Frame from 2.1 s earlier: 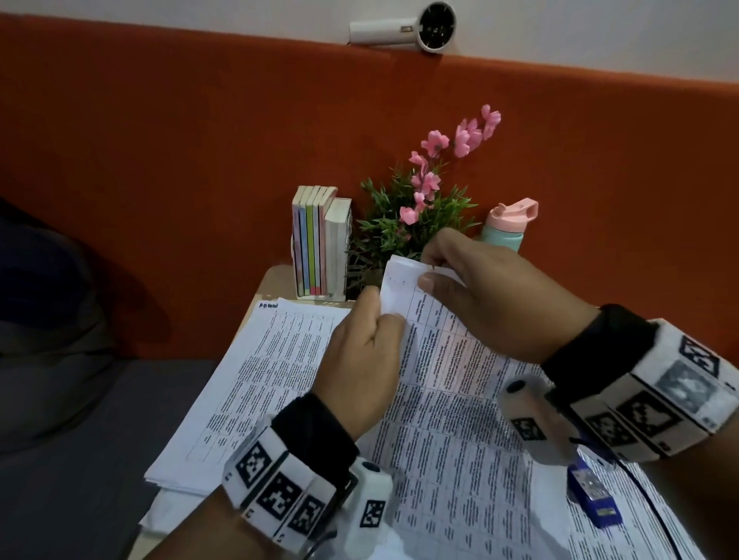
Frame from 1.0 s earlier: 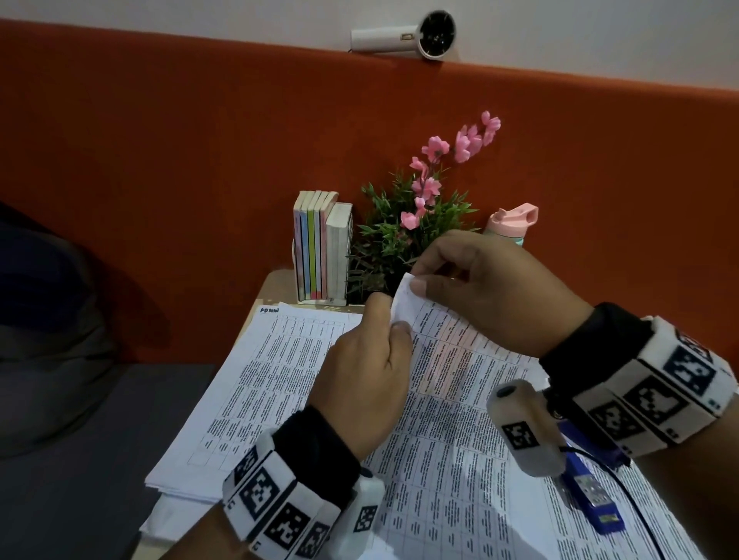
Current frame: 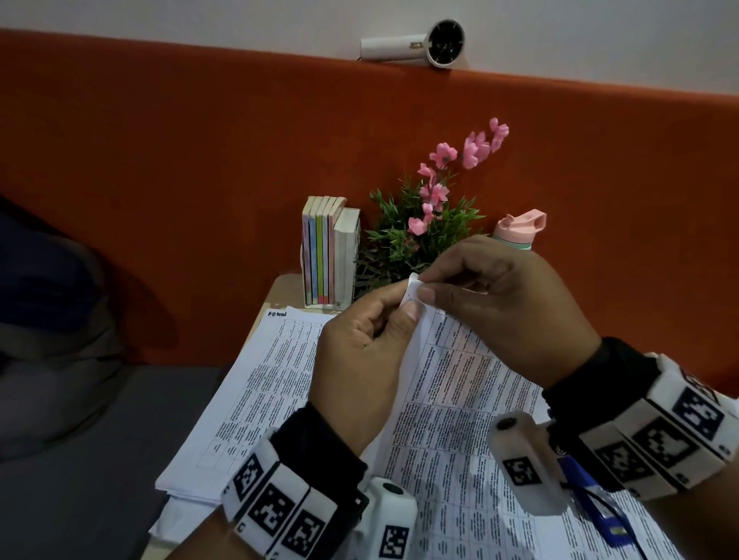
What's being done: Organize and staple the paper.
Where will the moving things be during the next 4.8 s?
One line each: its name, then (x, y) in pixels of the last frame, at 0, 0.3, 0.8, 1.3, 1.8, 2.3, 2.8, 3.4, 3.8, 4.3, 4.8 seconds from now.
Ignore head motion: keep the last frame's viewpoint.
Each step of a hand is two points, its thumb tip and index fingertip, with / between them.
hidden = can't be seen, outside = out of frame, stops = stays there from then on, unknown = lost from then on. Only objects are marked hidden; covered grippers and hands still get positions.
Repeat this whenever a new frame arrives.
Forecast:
blue stapler: (596, 503) (596, 503) (596, 503) (596, 503) (596, 503) (621, 463) (575, 189) (494, 245) (487, 255) (598, 200) (617, 389)
set of printed sheets marked I.T.: (456, 433) (453, 434) (453, 433) (460, 440) (448, 424) (446, 430) (491, 455) (481, 493) (476, 495) (462, 428) (309, 390)
left hand: (414, 307)/(426, 280) (414, 305)/(422, 288) (409, 301)/(416, 280) (404, 298)/(412, 293) (360, 320)/(360, 332) (363, 322)/(368, 334) (403, 334)/(405, 358) (418, 341)/(417, 360) (417, 337)/(417, 348) (380, 311)/(378, 333) (258, 321)/(254, 335)
right hand: (419, 290)/(420, 286) (418, 289)/(424, 287) (419, 287)/(413, 267) (417, 278)/(408, 278) (576, 268)/(583, 302) (566, 415)/(578, 429) (512, 172)/(517, 148) (480, 169)/(458, 211) (476, 172)/(457, 221) (602, 118)/(569, 156) (581, 291)/(558, 323)

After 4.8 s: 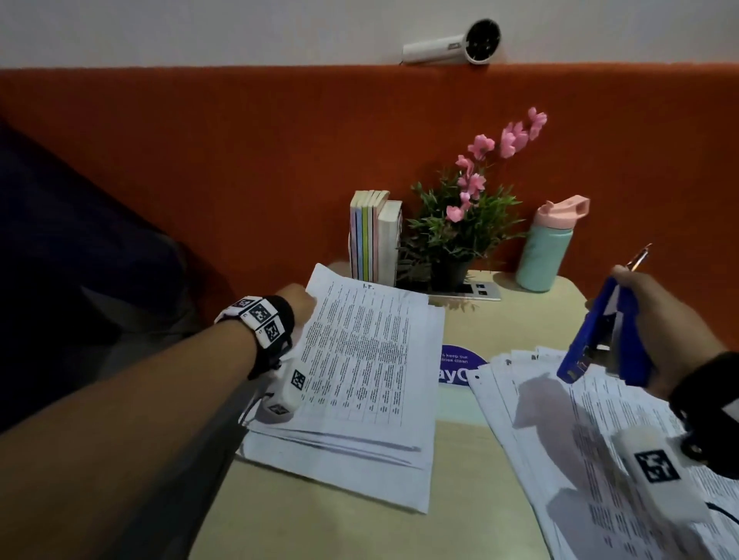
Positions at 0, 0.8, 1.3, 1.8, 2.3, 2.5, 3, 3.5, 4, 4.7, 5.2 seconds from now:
blue stapler: (607, 329) (665, 409) (681, 444) (695, 428) (694, 492) (690, 500) (653, 494) (673, 470) (663, 458) (671, 473) (678, 485)
set of printed sheets marked I.T.: (356, 356) (414, 336) stops
set of printed sheets marked I.T.: (600, 456) (600, 456) (600, 456) (614, 431) (666, 524) (669, 535) (638, 514) stops
left hand: (313, 299)/(309, 311) (504, 300)/(484, 297) (517, 381)/(506, 359) (487, 323)/(486, 331) (485, 438)/(465, 416) (517, 410)/(528, 378) (510, 440)/(535, 406) (542, 442)/(561, 401) (540, 443)/(558, 398) (535, 442)/(551, 400) (544, 408)/(487, 403)
right hand: (608, 266)/(588, 298) (612, 359)/(614, 368) (616, 383)/(612, 374) (626, 365)/(613, 348) (602, 439)/(561, 407) (600, 446)/(556, 420) (587, 467)/(544, 438) (597, 437)/(554, 416) (595, 434)/(552, 414) (567, 425)/(525, 402) (598, 426)/(562, 396)

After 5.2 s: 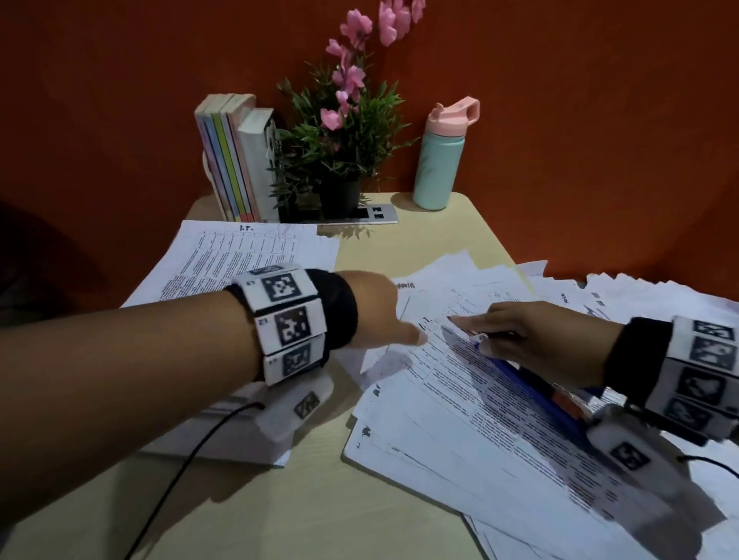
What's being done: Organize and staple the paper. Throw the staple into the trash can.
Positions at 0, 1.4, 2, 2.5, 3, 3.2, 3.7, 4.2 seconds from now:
blue stapler: (533, 387) (520, 400) (491, 389) (485, 391) (437, 385) (433, 364) (439, 361) (453, 358)
left hand: (427, 328)/(371, 333) (415, 395)/(421, 336) (407, 395)/(423, 327) (407, 396)/(423, 328) (407, 396)/(421, 333) (404, 398)/(410, 344) (402, 398)/(407, 338) (395, 351)/(394, 351)
right hand: (476, 337)/(446, 313) (452, 380)/(405, 365) (441, 373)/(393, 361) (442, 373)/(393, 364) (434, 378)/(388, 366) (446, 394)/(403, 373) (431, 371)/(384, 333) (431, 370)/(402, 299)

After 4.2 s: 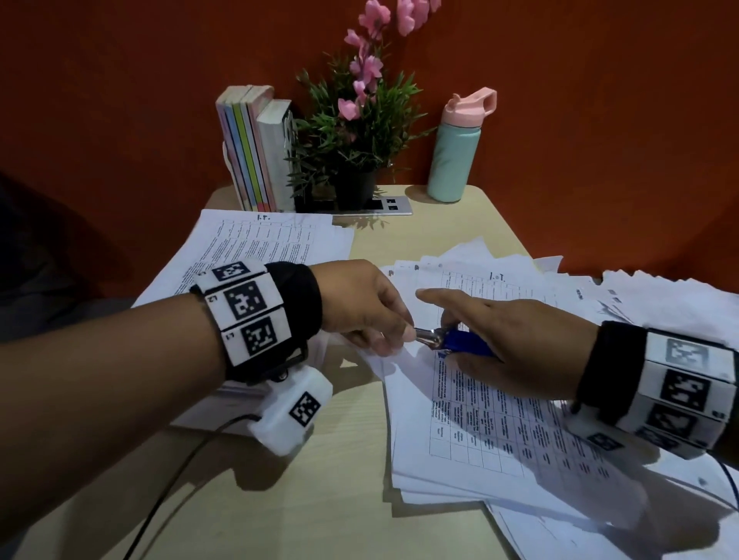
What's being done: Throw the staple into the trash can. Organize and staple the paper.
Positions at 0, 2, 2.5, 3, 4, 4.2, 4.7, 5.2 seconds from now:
blue stapler: (468, 343) hidden hidden hidden (466, 252) (456, 236) (422, 214) (441, 211)
set of printed sheets marked I.T.: (508, 398) (508, 398) (508, 398) (508, 398) (496, 384) (486, 372) (472, 366) (467, 365)

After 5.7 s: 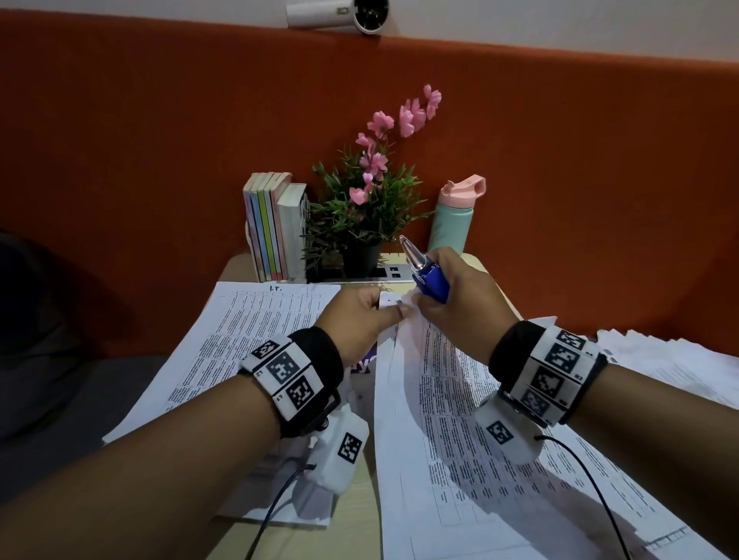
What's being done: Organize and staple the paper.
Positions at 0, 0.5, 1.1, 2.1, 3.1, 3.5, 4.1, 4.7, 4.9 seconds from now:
blue stapler: (431, 281) (499, 390) (501, 405) stops
set of printed sheets marked I.T.: (473, 433) (387, 411) (359, 397) (394, 401) (395, 400) (393, 388) (394, 391) (383, 379) (372, 363)
left hand: (418, 304)/(407, 313) (325, 294)/(319, 297) (305, 279)/(302, 290) (315, 278)/(343, 293) (316, 276)/(340, 277) (305, 266)/(321, 270) (324, 276)/(338, 267) (311, 256)/(333, 249) (307, 253)/(317, 250)
right hand: (416, 294)/(424, 273) (470, 364)/(485, 362) (325, 262)/(306, 244) (347, 280)/(347, 272) (348, 273)/(343, 261) (349, 253)/(349, 246) (334, 270)/(323, 247) (321, 256)/(314, 222) (332, 230)/(352, 232)

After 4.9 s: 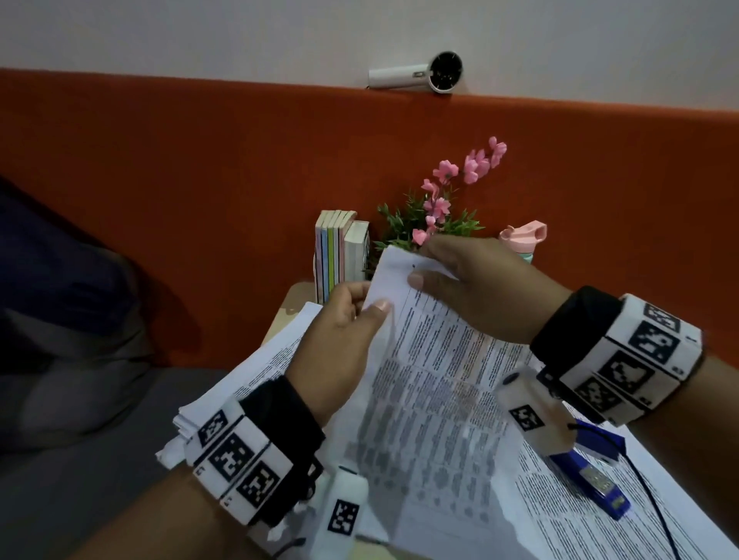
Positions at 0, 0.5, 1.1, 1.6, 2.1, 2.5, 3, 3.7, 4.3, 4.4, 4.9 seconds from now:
blue stapler: (589, 469) (589, 469) (589, 469) (589, 469) (589, 469) (570, 453) (607, 267) (458, 258) (494, 240) (531, 237) (541, 376)
set of printed sheets marked I.T.: (433, 404) (431, 402) (444, 407) (443, 408) (442, 414) (419, 421) (435, 427) (470, 471) (464, 456) (425, 411) (315, 366)
left hand: (385, 295)/(394, 291) (385, 309)/(403, 308) (400, 313)/(398, 324) (391, 320)/(406, 315) (377, 318)/(393, 321) (363, 330)/(358, 339) (375, 339)/(366, 366) (422, 361)/(419, 366) (413, 353)/(409, 363) (376, 320)/(375, 329) (284, 311)/(283, 315)
right hand: (410, 275)/(429, 278) (420, 295)/(414, 243) (404, 266)/(423, 274) (456, 290)/(472, 301) (508, 249)/(503, 265) (530, 438)/(564, 435) (585, 247)/(592, 242) (474, 178)/(453, 223) (532, 166)/(493, 200) (564, 158)/(530, 197) (528, 313)/(518, 359)

